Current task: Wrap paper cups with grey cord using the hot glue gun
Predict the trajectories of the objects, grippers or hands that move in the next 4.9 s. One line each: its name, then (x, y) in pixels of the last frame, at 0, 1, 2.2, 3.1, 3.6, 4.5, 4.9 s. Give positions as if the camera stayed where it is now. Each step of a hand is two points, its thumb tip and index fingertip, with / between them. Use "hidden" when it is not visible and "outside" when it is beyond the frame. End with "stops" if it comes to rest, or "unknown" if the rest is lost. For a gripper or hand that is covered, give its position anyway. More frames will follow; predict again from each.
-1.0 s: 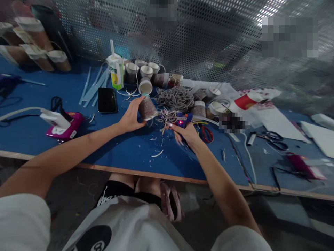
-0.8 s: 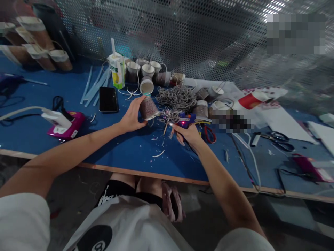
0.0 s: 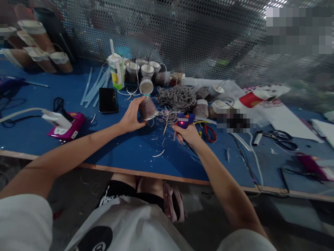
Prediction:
blue hot glue gun: (185, 121) (187, 120) hidden (188, 132) stops
left hand: (151, 123)/(152, 100) (151, 123)/(150, 101) (153, 120)/(145, 92) (152, 126)/(149, 99) (151, 127)/(150, 101) (150, 130)/(145, 99) (151, 133)/(147, 101)
right hand: (176, 129)/(185, 138) (181, 129)/(188, 135) (159, 124)/(172, 124) (169, 118)/(173, 127) (182, 118)/(177, 117) (192, 108)/(185, 115) (163, 133)/(168, 100)

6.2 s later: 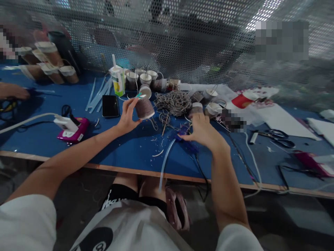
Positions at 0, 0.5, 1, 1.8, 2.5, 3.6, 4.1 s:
paper cup wrapped in grey cord: (145, 108) (142, 106) (143, 108) (143, 108) (144, 108) (145, 110) (148, 114)
blue hot glue gun: (187, 139) (180, 127) (181, 117) (176, 120) (181, 117) (185, 132) (185, 132)
left hand: (150, 122)/(142, 101) (151, 121)/(139, 98) (151, 119)/(142, 99) (150, 120)/(143, 100) (151, 123)/(141, 100) (152, 124)/(143, 102) (153, 128)/(148, 105)
right hand: (182, 139)/(190, 120) (185, 136)/(186, 127) (177, 119)/(177, 128) (165, 125)/(174, 135) (173, 121)/(180, 128) (161, 122)/(171, 123) (164, 118)/(174, 119)

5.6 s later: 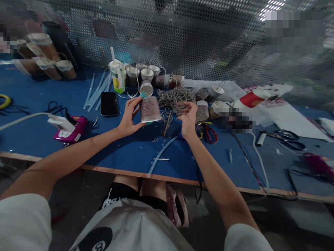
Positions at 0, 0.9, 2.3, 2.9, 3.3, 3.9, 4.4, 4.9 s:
paper cup wrapped in grey cord: (150, 110) (153, 119) (145, 106) (145, 114) (145, 111) (144, 110) (142, 109) (142, 108)
blue hot glue gun: (189, 133) (189, 133) (215, 117) (181, 122) (176, 123) (177, 123) (180, 121) (183, 120)
left hand: (152, 129)/(146, 102) (155, 143)/(154, 109) (154, 123)/(143, 99) (153, 125)/(148, 105) (154, 127)/(148, 102) (154, 125)/(147, 102) (154, 124)/(145, 100) (152, 123)/(142, 99)
right hand: (182, 114)/(186, 105) (157, 138)/(160, 109) (209, 122)/(205, 126) (179, 124)/(178, 133) (165, 131)/(175, 139) (170, 133)/(176, 137) (174, 132)/(179, 137) (181, 128)/(187, 130)

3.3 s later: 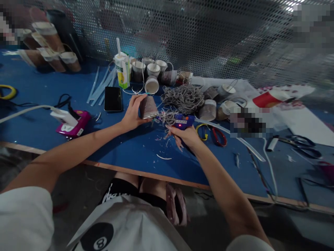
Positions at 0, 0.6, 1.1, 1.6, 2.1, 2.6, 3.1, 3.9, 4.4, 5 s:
blue hot glue gun: (183, 122) (183, 123) (187, 120) (189, 119) (194, 138) (193, 140) (193, 140) (193, 140) (193, 140) hidden
left hand: (158, 125)/(153, 99) (158, 123)/(152, 98) (158, 121)/(150, 97) (157, 120)/(147, 95) (158, 121)/(150, 96) (158, 118)/(149, 96) (159, 123)/(154, 100) (158, 120)/(152, 100) (159, 121)/(152, 100) (158, 121)/(150, 97)
right hand: (170, 130)/(180, 138) (174, 132)/(181, 137) (179, 131)/(184, 137) (186, 128)/(192, 129) (195, 145)/(204, 134) (152, 131)/(165, 124) (167, 121)/(177, 114) (200, 116)/(205, 112) (168, 132)/(165, 129) (182, 121)/(183, 121)

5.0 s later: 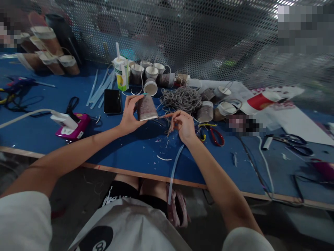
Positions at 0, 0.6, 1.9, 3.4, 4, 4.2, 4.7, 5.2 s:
left hand: (157, 123)/(149, 99) (157, 126)/(149, 100) (159, 131)/(153, 102) (160, 124)/(150, 101) stops

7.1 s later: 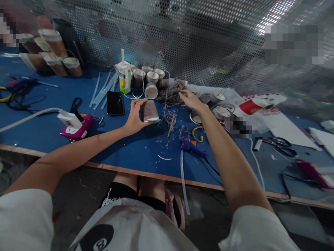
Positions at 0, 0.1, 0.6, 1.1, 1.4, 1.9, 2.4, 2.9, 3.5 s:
left hand: (161, 126)/(153, 103) (161, 126)/(153, 103) (161, 125)/(152, 102) (161, 129)/(154, 104) (162, 131)/(155, 105) (162, 130)/(156, 107) (162, 130)/(155, 106) (160, 133)/(153, 105) (159, 133)/(152, 105)
right hand: (185, 98)/(184, 98) (187, 102)/(187, 99) (175, 112)/(174, 118) (175, 117)/(179, 116) (173, 119)/(181, 119) (173, 124)/(171, 134) (184, 113)/(179, 127) (194, 110)/(188, 122) (187, 109)/(185, 123)

